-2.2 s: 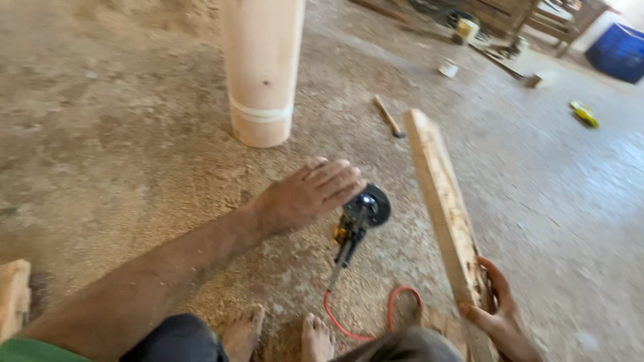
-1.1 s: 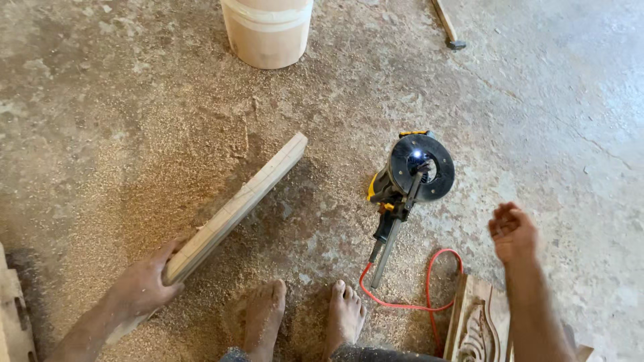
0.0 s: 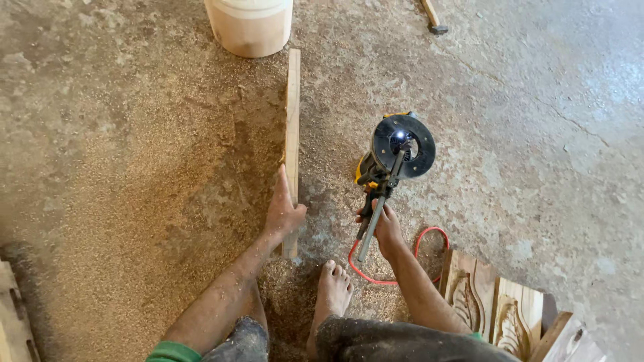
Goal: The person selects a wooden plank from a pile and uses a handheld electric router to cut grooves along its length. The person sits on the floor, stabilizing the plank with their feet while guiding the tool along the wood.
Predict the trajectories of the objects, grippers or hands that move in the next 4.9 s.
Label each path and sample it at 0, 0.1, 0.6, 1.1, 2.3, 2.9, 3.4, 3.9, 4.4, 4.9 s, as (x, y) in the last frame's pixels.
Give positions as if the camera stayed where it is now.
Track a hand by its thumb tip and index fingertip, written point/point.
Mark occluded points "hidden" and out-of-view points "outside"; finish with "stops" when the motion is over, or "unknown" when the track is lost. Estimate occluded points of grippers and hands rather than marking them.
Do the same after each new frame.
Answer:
long carved wooden plank: (292, 151) (291, 158) (290, 178) (290, 186) (280, 185) stops
yellow and black electric router: (392, 158) (392, 159) (393, 160) (393, 158) (378, 191) (290, 245) (296, 240) stops
left hand: (298, 208)/(276, 165) (298, 211)/(277, 166) (300, 229)/(273, 193) (299, 244)/(275, 208) (253, 185)/(247, 163) (236, 237)/(237, 223) (237, 222)/(240, 216) (236, 221)/(239, 222) (233, 222)/(236, 224) (236, 224)/(240, 227)
right hand: (374, 194)/(364, 200) (374, 193)/(365, 197) (373, 194)/(368, 189) (379, 199)/(364, 190) (383, 244)/(386, 249) (365, 247)/(372, 249) (340, 250)/(343, 231) (329, 258)/(338, 233) (338, 259)/(345, 242) (338, 253)/(347, 237)

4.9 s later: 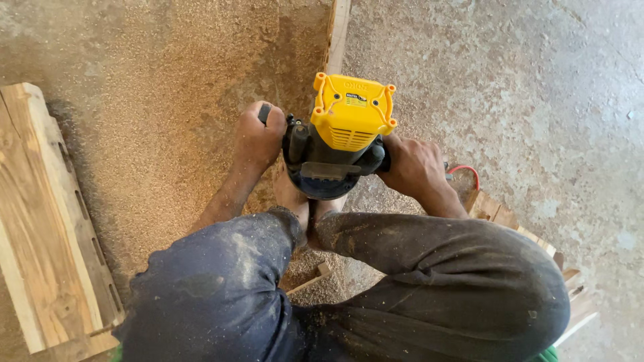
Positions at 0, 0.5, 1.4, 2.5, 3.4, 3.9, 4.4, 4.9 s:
yellow and black electric router: (339, 136) (339, 138) (338, 145) (337, 155) (335, 162) (338, 158) (340, 145) (344, 125)
left hand: (275, 110)/(278, 117) (277, 108)/(277, 113) (279, 112)/(278, 114) (278, 120)/(280, 121) (277, 129)/(279, 129) (280, 122)/(282, 122) (283, 112)/(285, 114) (284, 93)/(284, 102)
right hand: (372, 160)/(383, 147) (373, 161)/(383, 149) (374, 165)/(385, 154) (372, 169)/(384, 163) (371, 172)/(383, 168) (375, 165)/(383, 157) (376, 160)/(386, 151) (379, 155)/(390, 148)

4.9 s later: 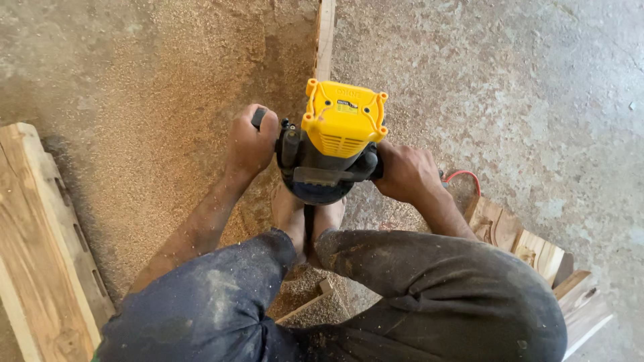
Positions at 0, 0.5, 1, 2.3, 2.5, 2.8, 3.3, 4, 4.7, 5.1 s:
yellow and black electric router: (332, 141) (331, 140) (331, 143) (337, 141) (334, 145) (336, 140) (335, 148) (338, 128) (335, 152) (338, 124)
left hand: (269, 114)/(271, 121) (267, 114)/(268, 123) (269, 116)/(270, 125) (275, 110)/(276, 116) (274, 113)/(275, 117) (275, 107)/(275, 114) (274, 116)/(274, 122) (279, 98)/(278, 105) (277, 115)/(277, 119) (280, 93)/(278, 100)
right hand: (370, 167)/(381, 160) (368, 168)/(378, 156) (369, 170)/(378, 160) (374, 168)/(383, 162) (370, 171)/(381, 166) (370, 165)/(383, 158) (372, 169)/(380, 161) (371, 159)/(382, 149) (370, 168)/(381, 163) (369, 155)/(381, 143)

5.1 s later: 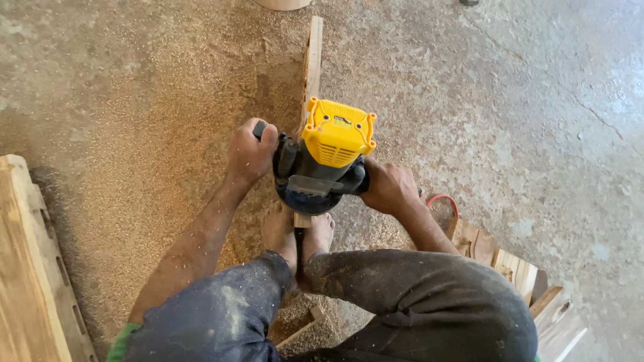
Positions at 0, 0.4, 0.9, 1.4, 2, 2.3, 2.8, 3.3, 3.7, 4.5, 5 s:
yellow and black electric router: (324, 154) (325, 157) (323, 161) (324, 167) (325, 156) (325, 161) (326, 152) (326, 147) (327, 143) (323, 164) (325, 155)
right hand: (353, 182)/(364, 171) (355, 184)/(366, 178) (356, 183)/(366, 177) (356, 187)/(367, 185) (357, 181)/(366, 175) (358, 185)/(368, 181) (356, 179)/(366, 170) (357, 177)/(365, 165) (354, 177)/(367, 167) (355, 180)/(363, 171) (357, 177)/(369, 176)

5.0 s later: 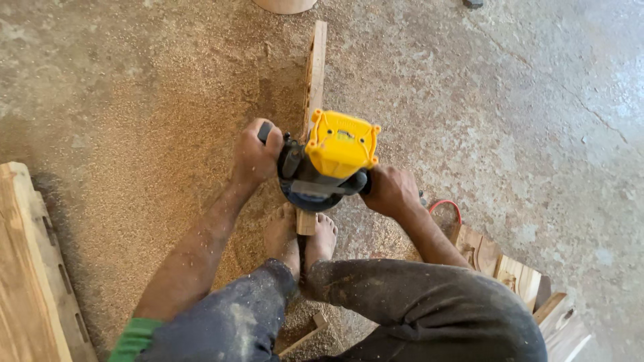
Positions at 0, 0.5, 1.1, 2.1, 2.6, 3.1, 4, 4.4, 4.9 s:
yellow and black electric router: (327, 161) (329, 152) (330, 153) (322, 167) (320, 185) (317, 206) (325, 173) (329, 142) (329, 147)
left hand: (275, 131)/(275, 136) (277, 123)/(274, 129) (277, 124)/(274, 132) (272, 134)/(271, 135) (267, 153)/(267, 155) (263, 175)/(264, 175) (270, 147)/(270, 154) (271, 123)/(270, 131) (271, 126)/(270, 137)
right hand: (359, 183)/(371, 182) (359, 177)/(367, 170) (357, 180)/(370, 176) (356, 181)/(363, 173) (353, 197)/(362, 191) (355, 211)/(361, 209) (356, 198)/(365, 190) (355, 172)/(368, 157) (356, 175)/(368, 164)

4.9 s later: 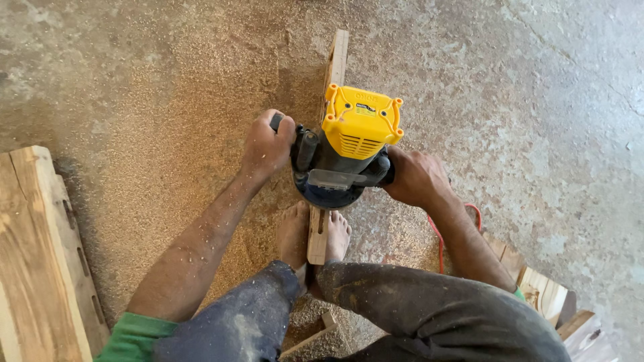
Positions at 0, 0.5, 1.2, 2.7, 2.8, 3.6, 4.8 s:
yellow and black electric router: (347, 144) (343, 147) (347, 152) (338, 195) (337, 196) (341, 169) (341, 175)
left hand: (288, 120)/(286, 131) (287, 118)/(285, 126) (290, 122)/(289, 129) (279, 161)/(280, 162) (279, 162)/(280, 164) (282, 140)/(281, 146) (284, 143)/(283, 149)
right hand: (374, 175)/(387, 164) (373, 174)/(384, 164) (378, 175)/(389, 169) (375, 208)/(383, 195) (374, 208)/(382, 195) (372, 198)/(380, 188) (374, 202)/(384, 189)

